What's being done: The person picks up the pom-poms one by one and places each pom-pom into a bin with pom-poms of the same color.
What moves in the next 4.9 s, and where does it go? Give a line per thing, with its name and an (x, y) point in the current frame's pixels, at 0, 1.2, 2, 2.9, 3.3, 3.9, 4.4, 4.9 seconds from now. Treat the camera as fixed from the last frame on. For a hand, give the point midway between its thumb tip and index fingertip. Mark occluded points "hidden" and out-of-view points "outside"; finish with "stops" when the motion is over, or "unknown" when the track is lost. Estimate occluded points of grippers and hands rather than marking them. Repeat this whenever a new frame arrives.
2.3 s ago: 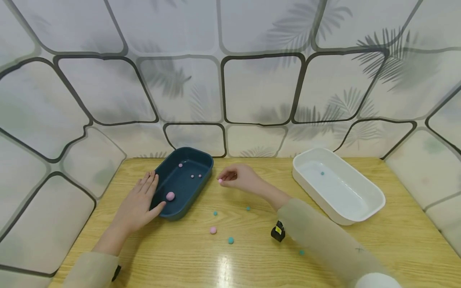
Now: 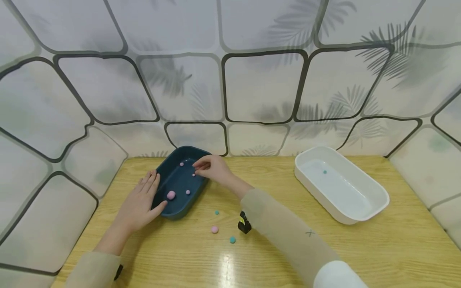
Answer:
medium pink pom-pom: (215, 230) (215, 230) (215, 230) (215, 230) (214, 229) (214, 229) (214, 228) (212, 217)
right hand: (195, 169) (206, 188) (212, 211) (213, 227) (212, 230) (212, 230) (213, 229) (210, 219)

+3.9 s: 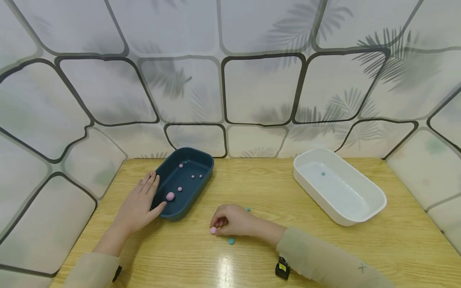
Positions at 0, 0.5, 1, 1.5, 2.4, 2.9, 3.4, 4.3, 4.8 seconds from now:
medium pink pom-pom: (213, 230) (214, 229) (211, 218) (203, 200) (192, 178) (192, 169) (193, 171) (177, 170) (177, 170)
right hand: (212, 231) (212, 230) (210, 220) (202, 202) (191, 179) (191, 170) (192, 171) (195, 170) (198, 165)

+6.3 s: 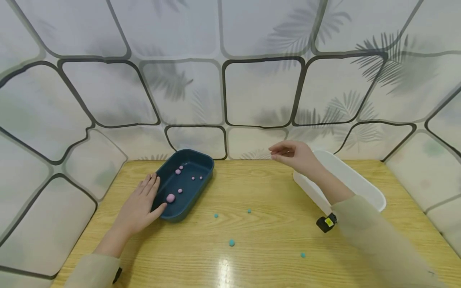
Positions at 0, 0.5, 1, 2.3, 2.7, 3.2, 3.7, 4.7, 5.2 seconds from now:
left hand: (163, 191) (164, 191) (163, 191) (182, 196) (195, 205) (211, 208) (218, 209) (216, 213) (217, 215)
right hand: (271, 153) (315, 161) (349, 172) (361, 189) stops

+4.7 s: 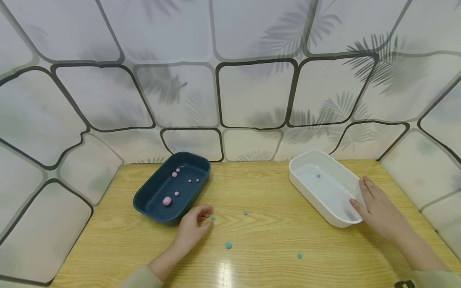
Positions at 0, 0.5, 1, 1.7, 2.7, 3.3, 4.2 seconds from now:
small teal pom-pom: (212, 218) (212, 218) (212, 218) (223, 214) (268, 199) (295, 184) (311, 172)
left hand: (213, 215) (214, 218) (214, 218) (224, 215) (270, 199) (296, 184) (311, 172)

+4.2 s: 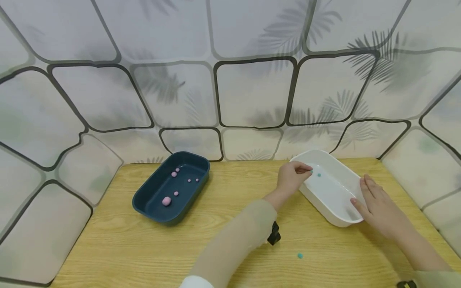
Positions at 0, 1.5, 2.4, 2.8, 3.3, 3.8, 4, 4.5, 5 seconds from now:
small teal pom-pom: (311, 171) (333, 179) stops
left hand: (311, 171) (296, 174) (264, 184) (255, 191) (248, 197) (248, 206) (248, 209) stops

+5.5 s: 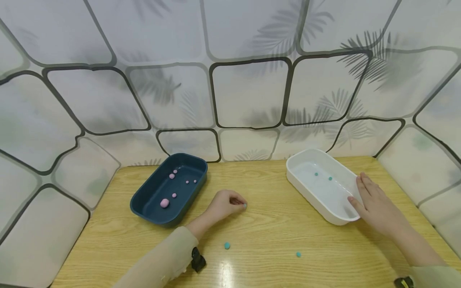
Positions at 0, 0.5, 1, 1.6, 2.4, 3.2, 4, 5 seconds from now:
small teal pom-pom: (245, 206) (253, 196) (274, 186) (292, 175) (302, 167) (303, 168) (310, 184) (310, 184)
left hand: (246, 205) (255, 196) (274, 186) (293, 175) (303, 168) (303, 167) (298, 171) (267, 180)

